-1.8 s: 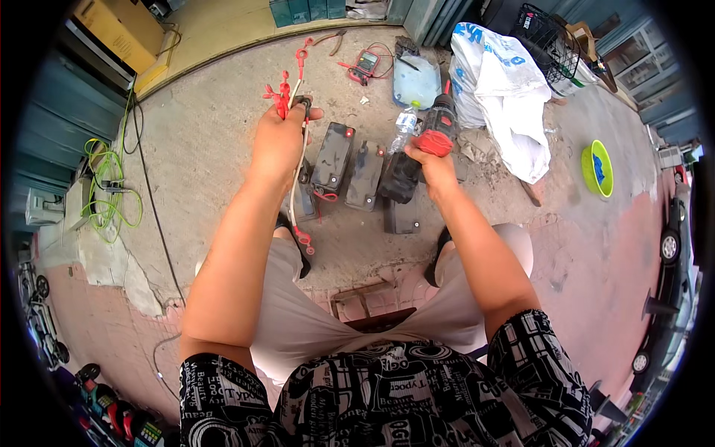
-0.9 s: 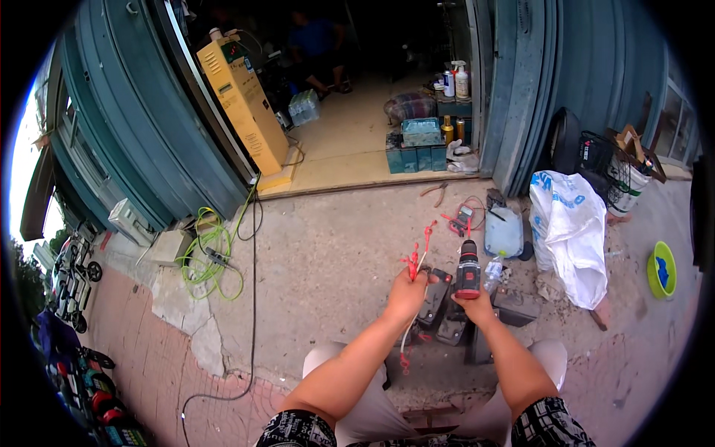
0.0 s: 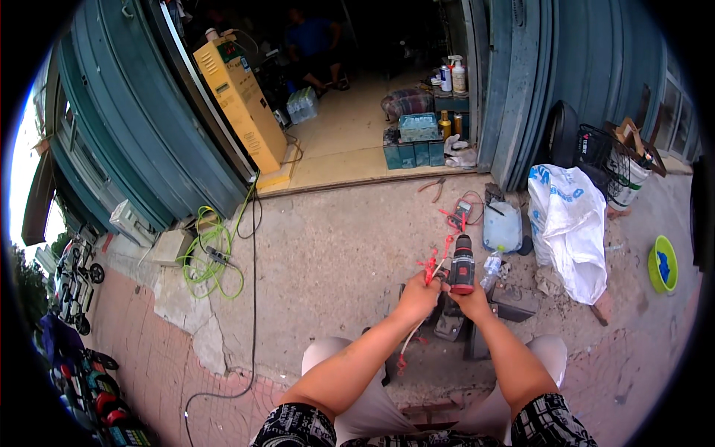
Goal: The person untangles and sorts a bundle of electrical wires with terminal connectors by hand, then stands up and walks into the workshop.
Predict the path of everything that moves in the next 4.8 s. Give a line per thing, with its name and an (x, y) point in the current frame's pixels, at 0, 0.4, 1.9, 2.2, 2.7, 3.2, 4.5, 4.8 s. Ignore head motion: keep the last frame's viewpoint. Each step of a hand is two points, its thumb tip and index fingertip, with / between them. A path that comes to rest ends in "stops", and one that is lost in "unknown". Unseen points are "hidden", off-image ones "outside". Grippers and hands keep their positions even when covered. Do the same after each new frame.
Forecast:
bundle of wires with red terminal connectors: (427, 291) (430, 294) (441, 299) (442, 300) (444, 301) (447, 305) (450, 307) (456, 304)
left hand: (439, 278)/(443, 276) (441, 283)/(447, 286) (453, 291)/(455, 291) (452, 296)/(455, 293) (455, 298)/(457, 295) (459, 304)/(461, 298) (458, 303)/(458, 303) (462, 303)/(463, 298)
right hand: (449, 294)/(461, 275) (449, 295)/(460, 275) (449, 295)/(458, 277) (450, 294)/(459, 278) (451, 293)/(459, 279) (453, 296)/(456, 281) (455, 293)/(455, 294) (460, 296)/(459, 289)

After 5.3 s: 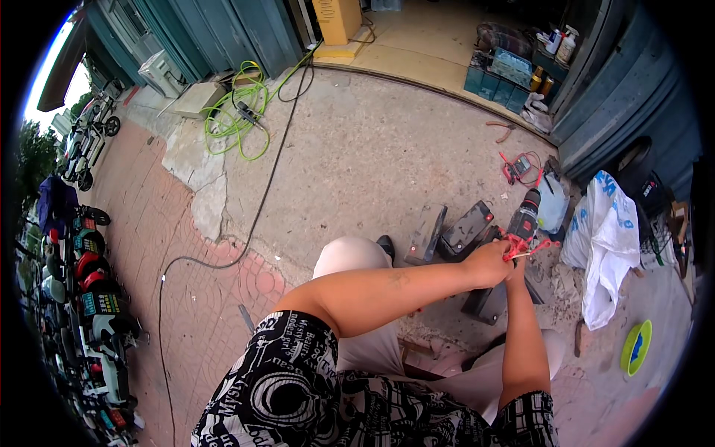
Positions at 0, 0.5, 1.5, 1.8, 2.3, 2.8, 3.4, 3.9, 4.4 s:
bundle of wires with red terminal connectors: (504, 259) (494, 258) (473, 223) (482, 248) (501, 276) (511, 281) stops
left hand: (509, 264)/(512, 259) (509, 262)/(508, 254) (496, 226)/(491, 220) (501, 259)/(495, 250) (513, 291)/(510, 280) (521, 296)/(518, 286) (511, 296)/(510, 287) stops
right hand: (499, 249)/(500, 240) (498, 243)/(497, 236) (500, 256)/(518, 249) (494, 273)/(494, 271) (516, 294)/(517, 289) (530, 295)/(525, 294) (529, 289)/(530, 285) (528, 288)/(526, 278) (527, 286)/(527, 280)

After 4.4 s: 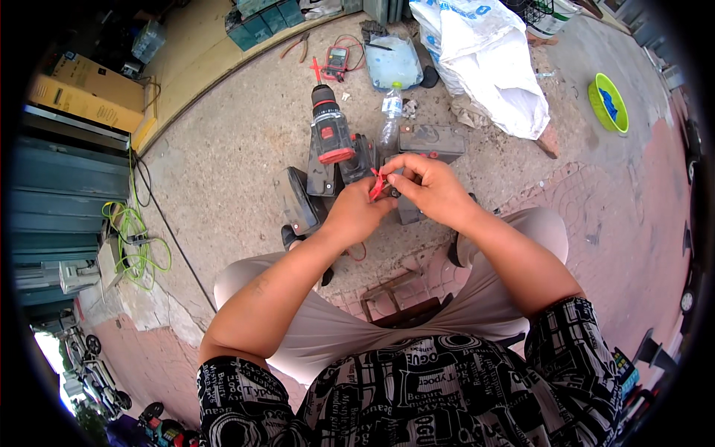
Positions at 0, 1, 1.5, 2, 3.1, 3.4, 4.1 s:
bundle of wires with red terminal connectors: (378, 190) (360, 188) (361, 196) (358, 194) (354, 208) (355, 207) (349, 210)
left hand: (394, 202)/(387, 191) (382, 196)/(375, 189) (392, 197)/(391, 194) (382, 187)/(382, 183) (375, 189)/(376, 186) (373, 187)/(375, 184) (366, 185)/(369, 183)
right hand: (393, 180)/(389, 174) (399, 141)/(398, 141) (374, 171)/(375, 167) (374, 181)/(379, 172) (372, 186)/(375, 183) (371, 186)/(373, 183) (377, 178)/(371, 179)

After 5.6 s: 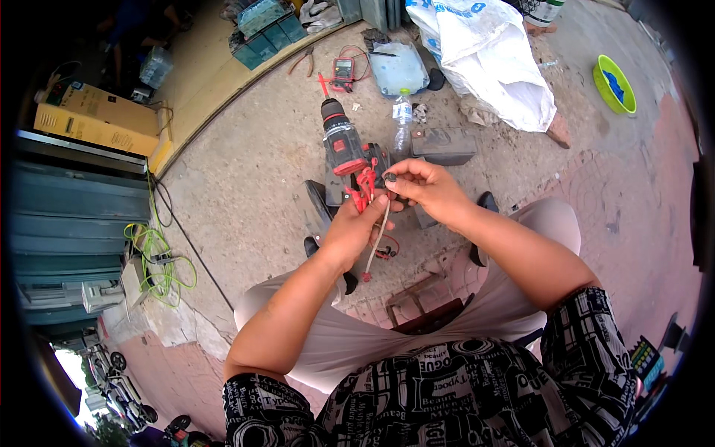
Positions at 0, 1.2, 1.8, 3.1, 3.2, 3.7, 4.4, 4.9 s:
bundle of wires with red terminal connectors: (377, 215) (386, 227) (386, 210) (393, 206) (388, 203) (389, 201) (393, 198) (395, 200)
left hand: (384, 196)/(390, 194) (396, 213)/(407, 218) (380, 193)/(395, 192) (387, 199)/(397, 212) (377, 198)/(392, 206) (386, 198)/(396, 205) (395, 199)/(401, 207) (399, 199)/(401, 212)
right hand: (391, 184)/(387, 179) (379, 201)/(376, 222) (385, 174)/(378, 190) (382, 184)/(386, 187) (377, 183)/(382, 181) (384, 191)/(388, 182) (384, 193)/(386, 186) (385, 202)/(390, 193)

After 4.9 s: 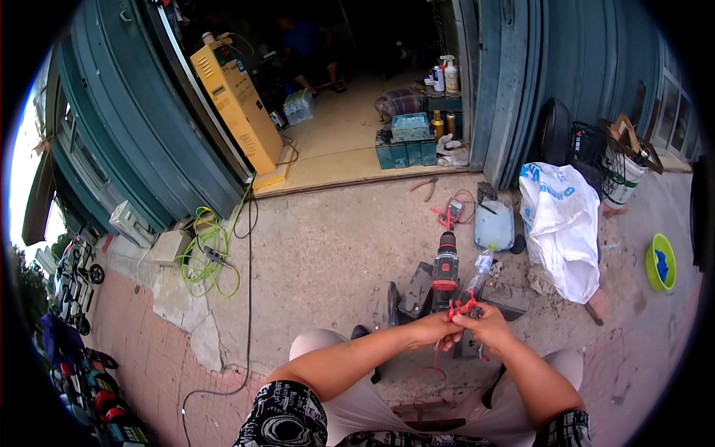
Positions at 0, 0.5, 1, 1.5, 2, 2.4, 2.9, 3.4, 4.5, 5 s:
bundle of wires with red terminal connectors: (461, 320) (463, 321) (473, 315) (470, 311) (467, 317) (474, 311) (481, 317) (485, 317) (458, 278) (450, 273)
left hand: (464, 320)/(460, 331) (458, 326)/(459, 335) (460, 319)/(460, 316) (459, 310)/(462, 316) (457, 306)/(459, 306) (470, 309)/(472, 299) (462, 301)/(468, 304) (477, 305)/(487, 327) (458, 274)/(468, 279) (450, 267)/(461, 269)
right hand: (456, 317)/(460, 314) (452, 322)/(454, 316) (462, 308)/(463, 307) (468, 298)/(473, 308) (458, 304)/(460, 306) (478, 284)/(466, 295) (501, 276)/(495, 293) (513, 276)/(503, 289) (484, 284)/(466, 300) (464, 307)/(456, 306)

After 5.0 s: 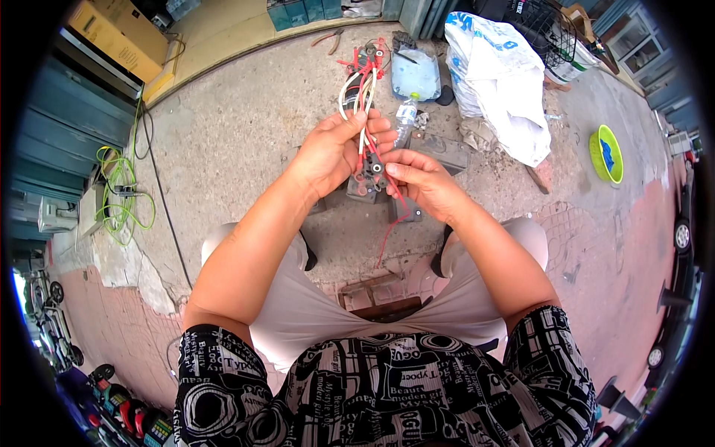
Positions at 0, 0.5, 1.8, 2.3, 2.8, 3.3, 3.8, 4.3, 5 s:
bundle of wires with red terminal connectors: (364, 121) (374, 126) (383, 137) (388, 146) (387, 149) (383, 135) (379, 124) (381, 125) (387, 140)
left hand: (363, 112)/(379, 114) (370, 121)/(387, 124) (377, 133)/(394, 139) (382, 145)/(395, 154) (389, 147)/(398, 161) (377, 130)/(389, 145) (368, 123)/(382, 139) (375, 123)/(386, 141) (383, 142)/(389, 160)
right hand: (391, 164)/(381, 164) (395, 159)/(385, 164) (394, 163)/(386, 171) (385, 179)/(378, 184) (382, 186)/(378, 193) (384, 174)/(373, 176) (380, 173)/(374, 172) (379, 177)/(379, 170) (379, 194)/(382, 184)

